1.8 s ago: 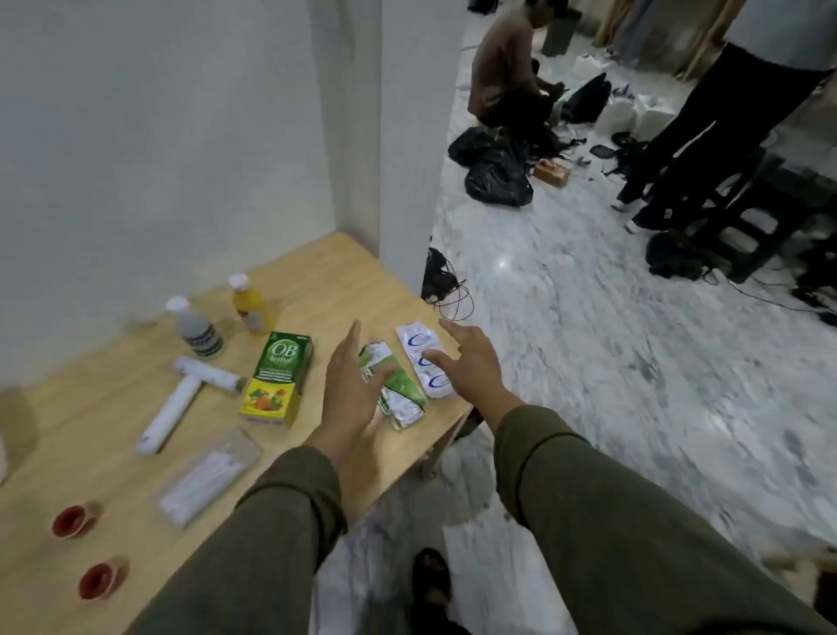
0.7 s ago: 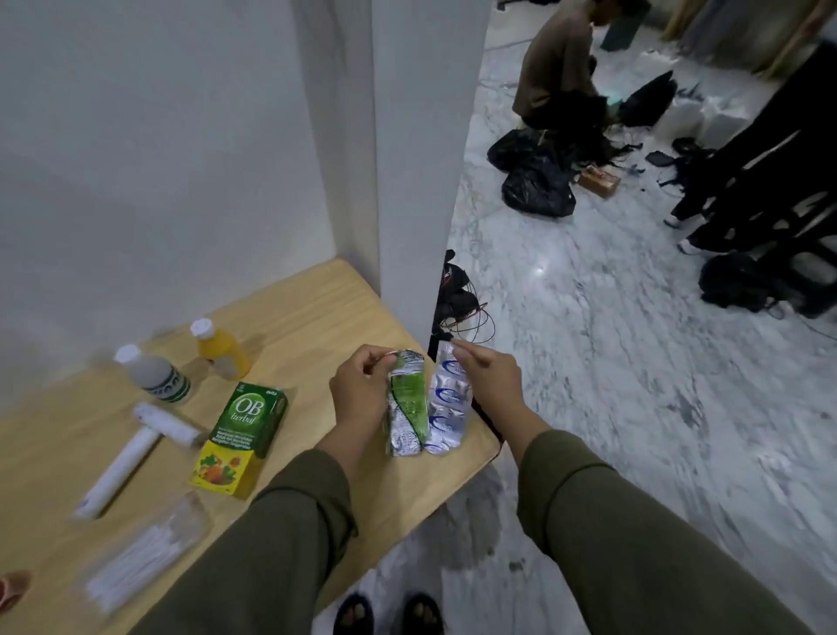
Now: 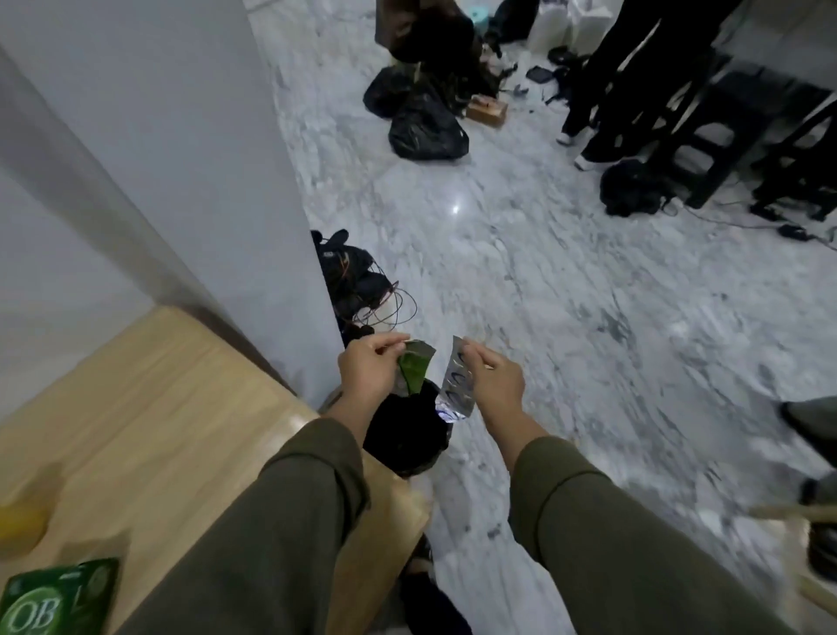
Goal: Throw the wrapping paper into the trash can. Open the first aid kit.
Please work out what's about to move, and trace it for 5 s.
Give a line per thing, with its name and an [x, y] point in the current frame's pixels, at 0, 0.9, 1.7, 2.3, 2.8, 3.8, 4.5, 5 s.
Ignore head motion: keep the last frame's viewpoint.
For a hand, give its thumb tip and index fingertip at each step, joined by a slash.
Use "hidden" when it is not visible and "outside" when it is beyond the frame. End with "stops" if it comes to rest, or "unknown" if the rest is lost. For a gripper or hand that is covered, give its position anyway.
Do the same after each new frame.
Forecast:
green and silver wrapper: [413, 367] [408, 405] hidden hidden hidden hidden hidden hidden
silver and blue wrapper: [456, 382] [420, 414] hidden hidden hidden hidden hidden hidden
left hand: [401, 343]/[408, 336] [410, 370]/[394, 323] [244, 443]/[157, 315] unknown
right hand: [466, 349]/[460, 346] [444, 373]/[458, 345] [339, 407]/[361, 317] outside outside unknown

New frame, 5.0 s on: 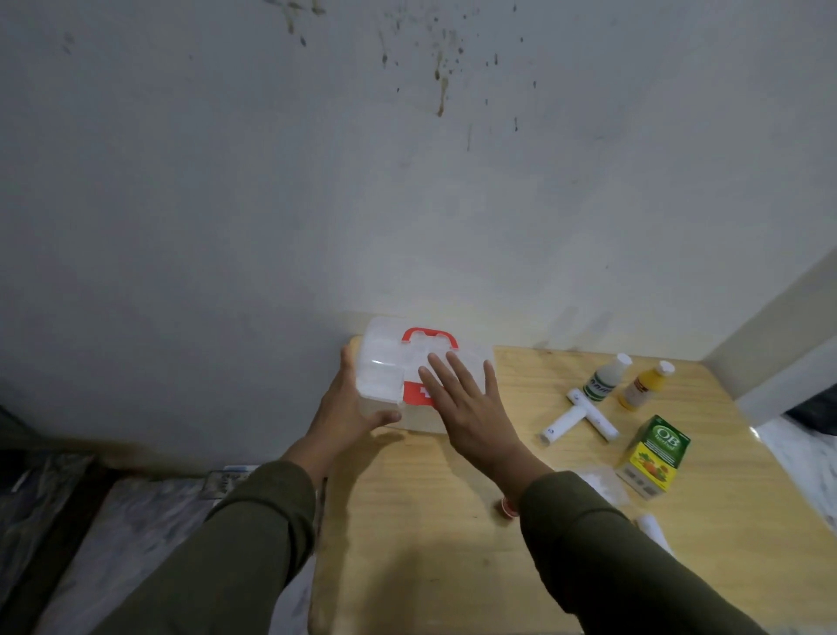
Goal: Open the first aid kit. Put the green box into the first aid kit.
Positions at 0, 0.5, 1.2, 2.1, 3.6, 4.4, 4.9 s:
green and yellow medicine box: [655, 456] [655, 456] [655, 456] [655, 456] [666, 456] [499, 363] [450, 361]
left hand: [404, 411]/[353, 339] [399, 381]/[359, 338] [396, 384]/[351, 346] [546, 469]/[529, 416] [601, 560]/[577, 483] [449, 396]/[413, 334] [433, 394]/[402, 343]
right hand: [451, 403]/[428, 367] [462, 305]/[436, 267] [428, 288]/[435, 245] [576, 386]/[586, 346] [688, 496]/[688, 437] [510, 374]/[520, 319] [455, 373]/[456, 325]

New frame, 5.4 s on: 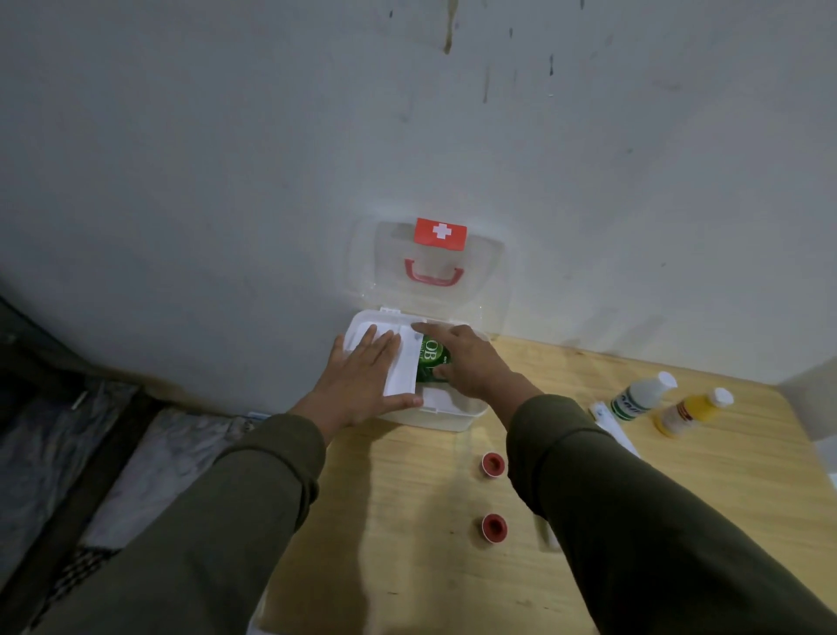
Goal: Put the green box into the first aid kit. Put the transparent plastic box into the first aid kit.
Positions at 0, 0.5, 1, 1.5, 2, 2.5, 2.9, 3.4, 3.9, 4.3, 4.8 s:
transparent plastic box: [549, 534] [549, 534] [549, 534] [549, 534] [549, 534] [549, 534] [578, 512] [585, 488] [501, 386] [450, 381] [432, 376]
left hand: [419, 395]/[397, 332] [418, 395]/[397, 334] [418, 395]/[398, 333] [419, 395]/[398, 335] [419, 389]/[401, 331] [488, 523]/[459, 460] [472, 549]/[441, 492] [468, 521]/[452, 481] [403, 392]/[391, 350] [402, 383]/[396, 344] [396, 380]/[394, 345]
right hand: [437, 368]/[418, 323] [437, 364]/[430, 324] [427, 327]/[441, 316] [419, 330]/[432, 308] [455, 328]/[471, 298] [575, 490]/[578, 448] [597, 558]/[597, 486] [603, 520]/[601, 451] [499, 402]/[531, 327] [438, 395]/[464, 330] [408, 388]/[414, 354]

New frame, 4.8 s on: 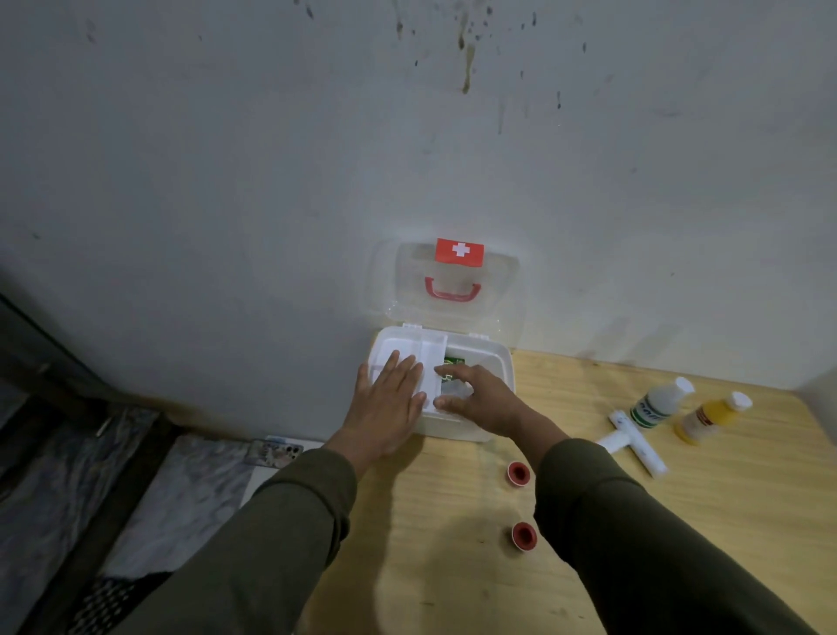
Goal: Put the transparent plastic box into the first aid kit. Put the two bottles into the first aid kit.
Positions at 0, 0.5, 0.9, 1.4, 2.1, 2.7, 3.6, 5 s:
transparent plastic box: [455, 388] [452, 399] [451, 402] stops
white bottle with green label: [659, 403] [659, 403] [659, 403] [659, 403] [659, 403] [659, 403] [659, 392] [495, 322]
yellow bottle with white cap: [711, 416] [711, 416] [711, 416] [711, 416] [711, 416] [711, 416] [697, 408] [503, 362]
left hand: [423, 391]/[418, 359] [424, 391]/[418, 359] [425, 392]/[419, 359] [424, 391]/[418, 358] [487, 365]/[489, 336] [667, 410]/[688, 380] [673, 382]/[678, 370] [498, 304]/[505, 288]
right hand: [434, 399]/[437, 366] [447, 359]/[446, 359] [451, 348]/[446, 352] [430, 372]/[439, 342] [529, 349]/[538, 303] [748, 432]/[750, 394] [712, 396]/[711, 378] [511, 343]/[515, 326]

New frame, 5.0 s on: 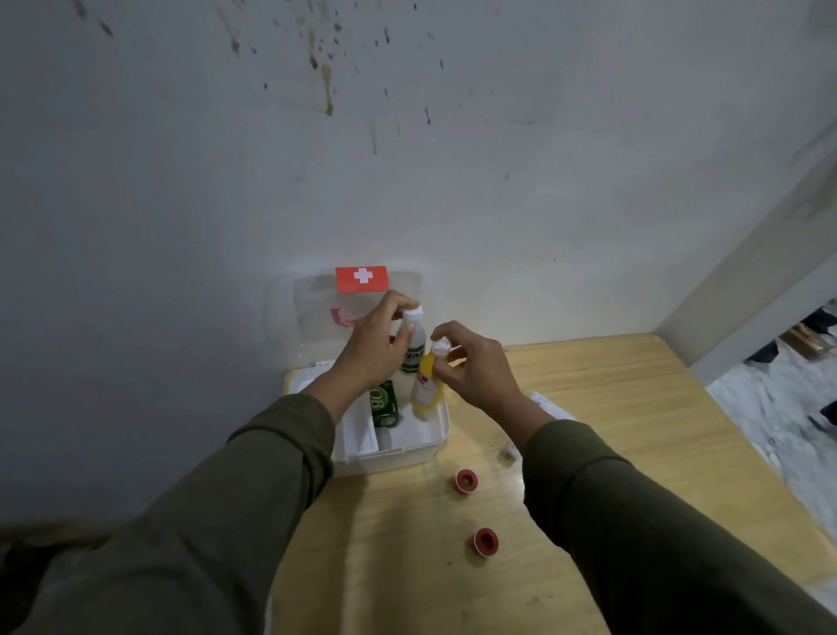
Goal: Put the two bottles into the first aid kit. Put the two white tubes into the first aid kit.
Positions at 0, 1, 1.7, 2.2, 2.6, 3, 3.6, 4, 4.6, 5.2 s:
white bottle with green label: [412, 340] [409, 384] [412, 377] stops
yellow bottle with white cap: [429, 380] [418, 412] [427, 405] stops
white tube: [511, 452] [511, 452] [511, 452] [511, 452] [525, 425] [522, 431] [487, 372] [419, 395] [414, 425] [414, 426]
white tube: [552, 408] [552, 408] [552, 408] [552, 408] [553, 414] [557, 417] [525, 363] [451, 392] [435, 413] [434, 427]
left hand: [412, 324]/[415, 306] [406, 376]/[415, 363] [435, 331]/[443, 317] [535, 403]/[521, 383] [535, 428]/[519, 401] [529, 417]/[517, 394] [493, 358]/[486, 336] [421, 381]/[417, 359] [412, 426]/[413, 418] [411, 429]/[417, 411]
right hand: [434, 360]/[433, 342] [425, 403]/[421, 388] [495, 384]/[490, 351] [562, 397]/[545, 372] [552, 413]/[529, 388] [553, 413]/[536, 392] [529, 356]/[533, 335] [457, 387]/[467, 368] [436, 413]/[435, 398] [439, 425]/[432, 416]

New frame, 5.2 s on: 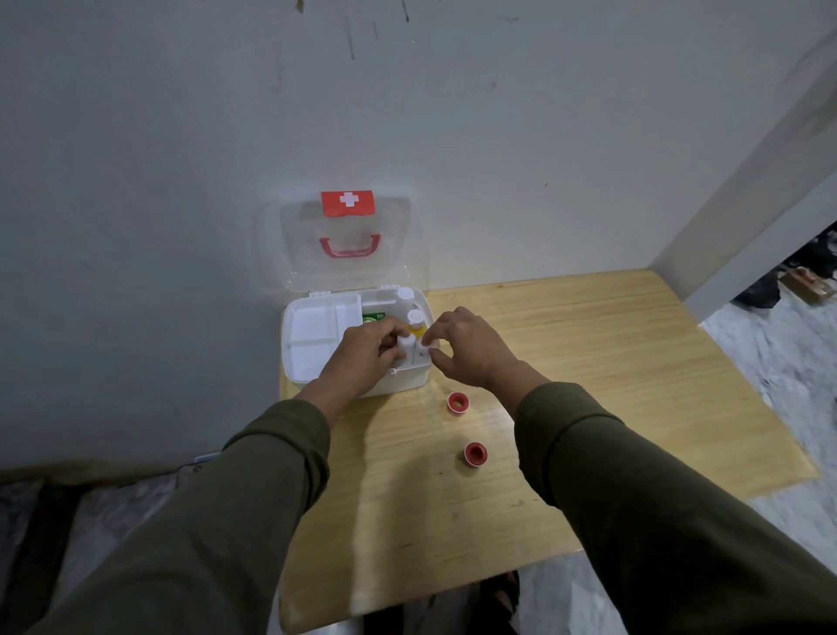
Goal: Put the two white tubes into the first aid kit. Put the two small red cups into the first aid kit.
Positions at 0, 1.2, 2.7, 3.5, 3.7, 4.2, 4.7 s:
small red cup: [475, 454] [475, 454] [313, 320] [300, 310] [299, 313] stops
small red cup: [458, 403] [458, 403] [382, 300] [319, 323] stops
left hand: [402, 351]/[408, 334] [500, 461]/[448, 420] [323, 335]/[307, 306] [304, 317]/[305, 291] [305, 320]/[305, 292] [320, 286]/[316, 259] [530, 373]/[518, 331]
right hand: [429, 347]/[423, 339] [474, 406]/[459, 379] [379, 315]/[381, 291] [317, 335]/[324, 313] [318, 336]/[326, 312] [360, 293]/[366, 259] [572, 370]/[578, 330]

